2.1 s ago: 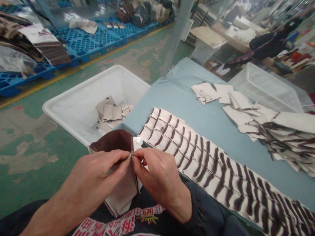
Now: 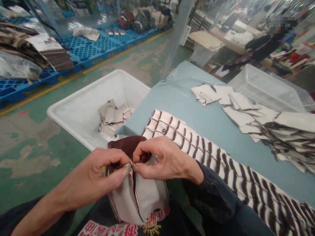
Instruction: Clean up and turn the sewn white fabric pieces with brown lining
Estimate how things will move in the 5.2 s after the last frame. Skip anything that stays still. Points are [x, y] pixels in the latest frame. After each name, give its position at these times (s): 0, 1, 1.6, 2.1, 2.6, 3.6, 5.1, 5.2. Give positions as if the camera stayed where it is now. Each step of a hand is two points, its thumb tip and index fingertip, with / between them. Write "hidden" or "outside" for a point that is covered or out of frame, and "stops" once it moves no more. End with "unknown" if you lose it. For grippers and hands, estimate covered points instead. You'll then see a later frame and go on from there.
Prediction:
sewn white fabric piece with brown lining: [137, 185] [141, 179] [135, 175] [129, 168] [136, 181] [146, 195] [170, 190] [156, 195]
left hand: [126, 166]/[125, 181] [127, 160]/[126, 173] [132, 155]/[117, 168] unknown
right hand: [132, 167]/[135, 166] [135, 161]/[139, 164] [126, 155]/[133, 154] [132, 152]/[135, 144] [109, 181]/[126, 167] [138, 191]/[145, 185] [171, 185]/[176, 182] [164, 172]/[169, 173]

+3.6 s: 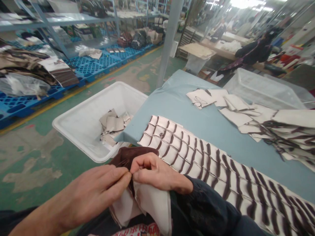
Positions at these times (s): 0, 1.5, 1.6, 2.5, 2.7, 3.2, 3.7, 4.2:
sewn white fabric piece with brown lining: [138, 191] [158, 184] [147, 191] [107, 208] [110, 209] [116, 202] [119, 200] [122, 200]
right hand: [130, 187]/[136, 181] [156, 176]/[165, 178] [152, 166]/[160, 171] [108, 202]/[123, 180] [107, 199]/[125, 183] [118, 182]/[127, 179] [123, 176]/[130, 177] [121, 177]/[132, 177]

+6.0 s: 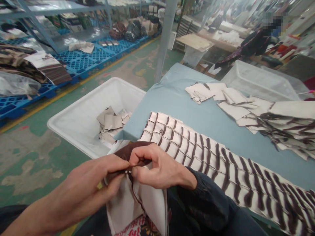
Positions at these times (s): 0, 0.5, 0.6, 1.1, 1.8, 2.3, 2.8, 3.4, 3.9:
sewn white fabric piece with brown lining: [136, 191] [133, 186] [131, 187] [129, 179] [120, 192] [114, 192] [100, 193] [128, 184] [122, 180]
right hand: [132, 176]/[136, 173] [134, 171]/[133, 175] [131, 172]/[131, 175] [129, 180]/[126, 183] [106, 195]/[124, 184] [131, 155]/[134, 161] [111, 151]/[118, 151] [117, 168]/[126, 167] [121, 171]/[127, 170]

